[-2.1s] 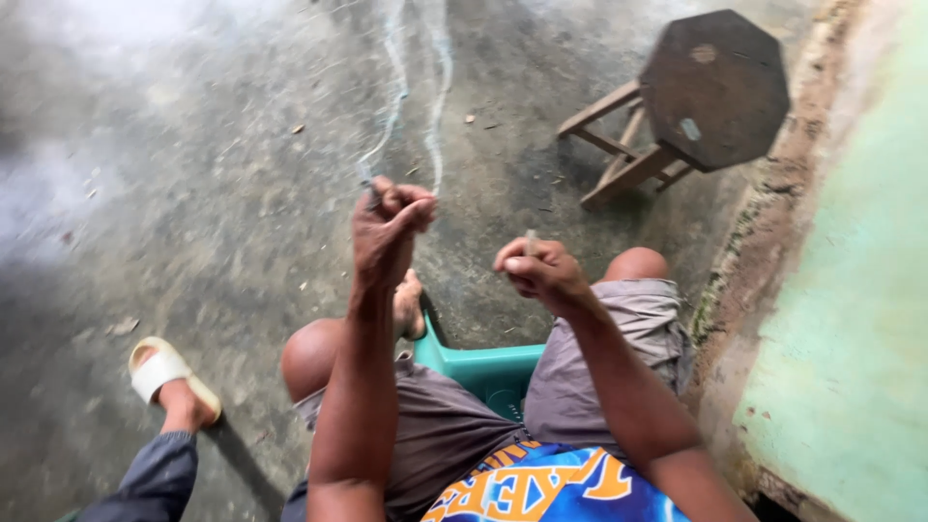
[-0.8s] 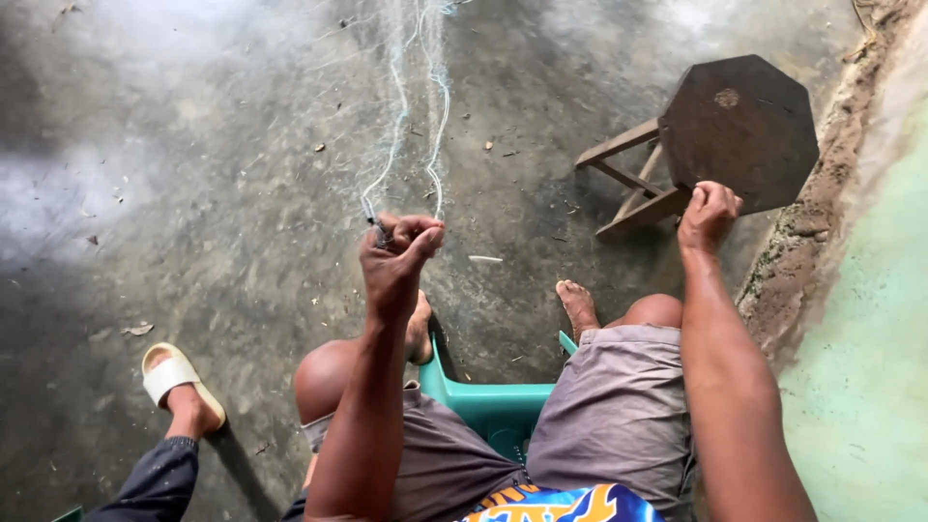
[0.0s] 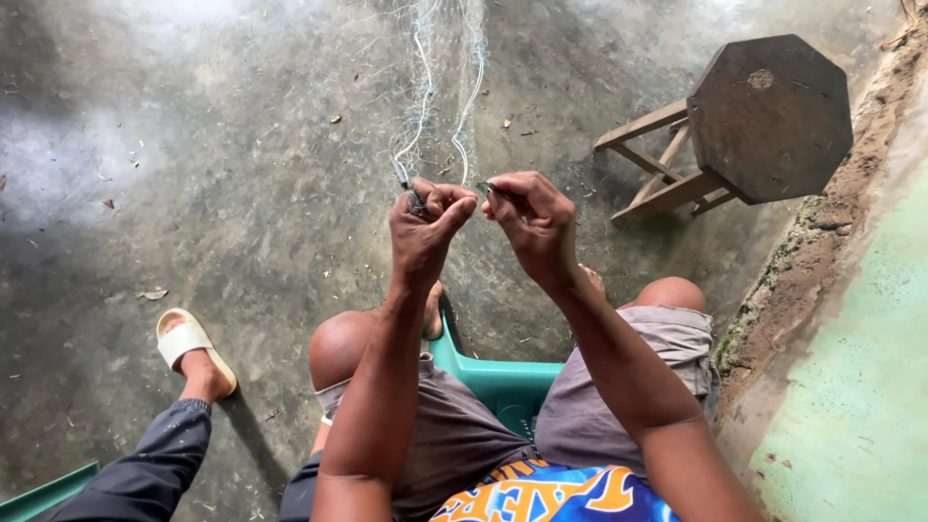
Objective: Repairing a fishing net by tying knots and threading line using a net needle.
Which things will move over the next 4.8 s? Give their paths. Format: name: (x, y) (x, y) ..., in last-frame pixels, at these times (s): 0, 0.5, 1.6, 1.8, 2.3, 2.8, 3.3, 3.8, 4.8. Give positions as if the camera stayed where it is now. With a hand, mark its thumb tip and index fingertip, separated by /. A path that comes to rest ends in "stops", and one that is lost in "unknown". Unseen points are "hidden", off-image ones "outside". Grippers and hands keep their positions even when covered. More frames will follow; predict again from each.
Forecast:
fishing net with white and blue ropes: (445, 94) (431, 107) (431, 121) (437, 119) (458, 102) (471, 89) (461, 121) (395, 111) (430, 111)
white net needle: (518, 225) (518, 225) (518, 225) (518, 225) (518, 225) (502, 232) (486, 240) (647, 256) (460, 217)
small metal nail clipper: (490, 190) (479, 199) (480, 194) (482, 195) (639, 175) (743, 151) (735, 157) stops
left hand: (474, 196)/(437, 211) (487, 200)/(450, 215) (482, 207)/(452, 217) (481, 207)/(451, 215) (451, 204)/(422, 215) (432, 208)/(419, 209) (413, 234)/(411, 215) (403, 208)/(390, 203) (408, 211)/(404, 186)
right hand: (491, 193)/(492, 186) (484, 203)/(486, 196) (491, 197)/(489, 198) (492, 200)/(487, 200) (636, 181)/(646, 169) (754, 146)/(754, 148) (461, 239)/(460, 247) (657, 255)/(623, 219) (468, 217)/(463, 203)

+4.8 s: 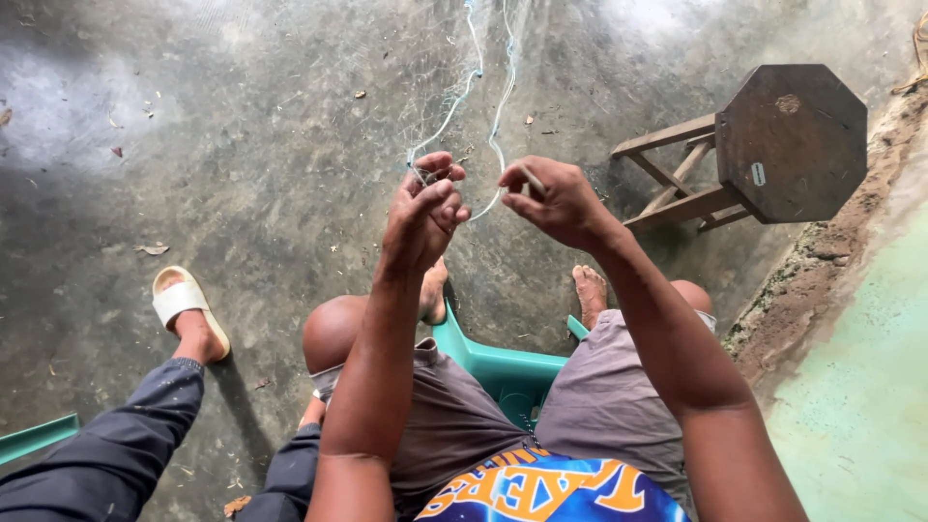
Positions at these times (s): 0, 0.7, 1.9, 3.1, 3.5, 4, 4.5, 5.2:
fishing net with white and blue ropes: (483, 87) (469, 96) (450, 87) (455, 86) (446, 92) (448, 87) (437, 88) (442, 81)
white net needle: (532, 181) (576, 173) (515, 162) (458, 253) (600, 172) (505, 82) (528, 70) (492, 50)
left hand: (448, 184)/(446, 159) (455, 183)/(461, 181) (433, 180)/(437, 175) (436, 185)/(442, 181) (431, 182)/(434, 177) (444, 190)/(420, 190) (427, 177)/(409, 180) (447, 182)/(423, 176)
right hand: (504, 197)/(502, 182) (592, 172)/(555, 147) (531, 164)/(515, 147) (475, 265)/(465, 248) (629, 169)/(597, 161) (532, 66)/(514, 73) (553, 40)/(536, 58) outside/(500, 8)

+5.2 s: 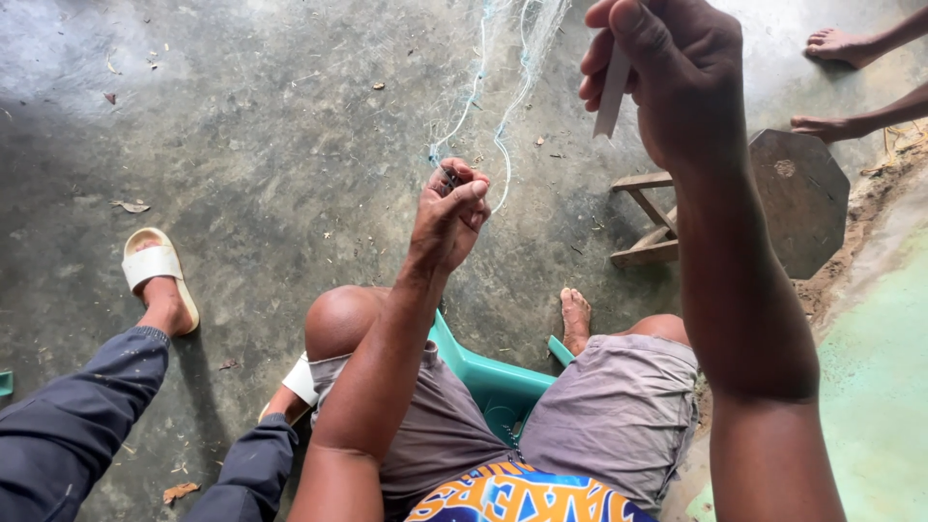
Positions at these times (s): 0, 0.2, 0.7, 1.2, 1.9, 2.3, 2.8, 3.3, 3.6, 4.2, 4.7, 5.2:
fishing net with white and blue ropes: (499, 87) (502, 88) (491, 121) (511, 95) (530, 98) (532, 90) (532, 95) (533, 108) (538, 116) (528, 114) (517, 115) (507, 111)
white net needle: (619, 65) (619, 61) (526, 67) (524, 196) (547, 187) (548, 193) (597, 280) (545, 314) (520, 328) (563, 306) (590, 287) (558, 338)
left hand: (484, 186)/(461, 176) (488, 187)/(466, 175) (509, 197)/(484, 181) (505, 195)/(482, 183) (525, 201)/(502, 183) (530, 207)/(512, 190) (535, 197)/(511, 184) (540, 218)/(518, 198) (545, 238)/(522, 218) (535, 208)/(527, 185) (522, 193)/(505, 184) (496, 199)/(487, 190)
right hand: (625, 4)/(595, 28) outside/(594, 20) (518, 2)/(483, 16) (529, 200)/(527, 183) (554, 186)/(558, 180) (528, 214)/(555, 170) (594, 299)/(585, 274) (555, 318)/(533, 311) (526, 310)/(513, 296) (543, 305)/(530, 300) (565, 289)/(550, 284) (531, 333)/(525, 305)

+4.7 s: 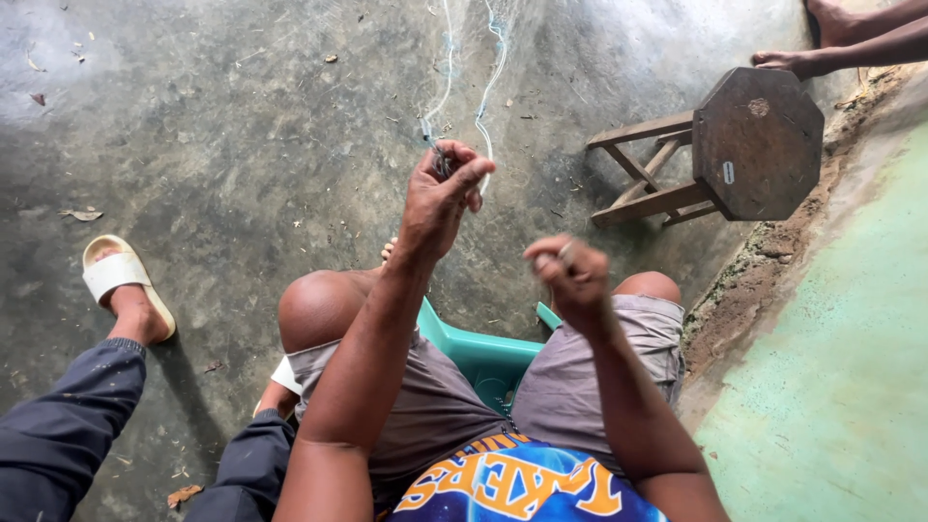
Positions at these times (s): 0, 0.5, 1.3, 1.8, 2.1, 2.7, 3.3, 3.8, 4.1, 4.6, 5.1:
white net needle: (566, 254) (528, 314) (434, 330) (503, 166) (485, 157) (459, 198) (557, 234) (514, 185) (499, 164) (490, 166) (483, 168)
left hand: (485, 161)/(468, 153) (459, 170)/(449, 161) (459, 186)/(444, 166) (442, 182)/(430, 161) (446, 184)/(429, 166) (453, 180)/(444, 160) (450, 170)/(436, 149) (450, 169)/(436, 151) (454, 169)/(439, 151) (453, 167)/(439, 150) (460, 170)/(449, 153)
right hand: (540, 258)/(525, 254) (499, 312)/(491, 283) (433, 319)/(405, 312) (512, 161)/(513, 141) (481, 153)/(502, 140) (456, 206)/(461, 180) (572, 257)/(557, 239) (522, 191)/(505, 182) (508, 171)/(501, 158) (499, 168)/(489, 166) (480, 166)/(487, 158)

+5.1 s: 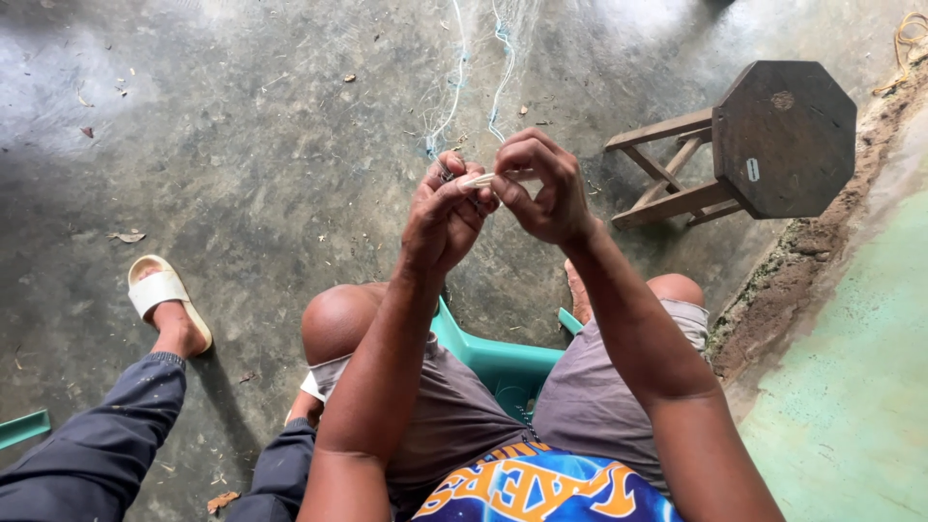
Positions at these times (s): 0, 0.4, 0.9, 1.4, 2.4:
fishing net with white and blue ropes: (481, 75) (482, 79) (481, 79) (476, 84) (487, 48)
white net needle: (490, 180) (501, 208) (590, 153) (619, 81) (659, 92)
right hand: (487, 178)/(494, 170) (486, 228)/(487, 199) (624, 133)/(599, 130) (656, 41)/(621, 36) (697, 49)/(672, 44)

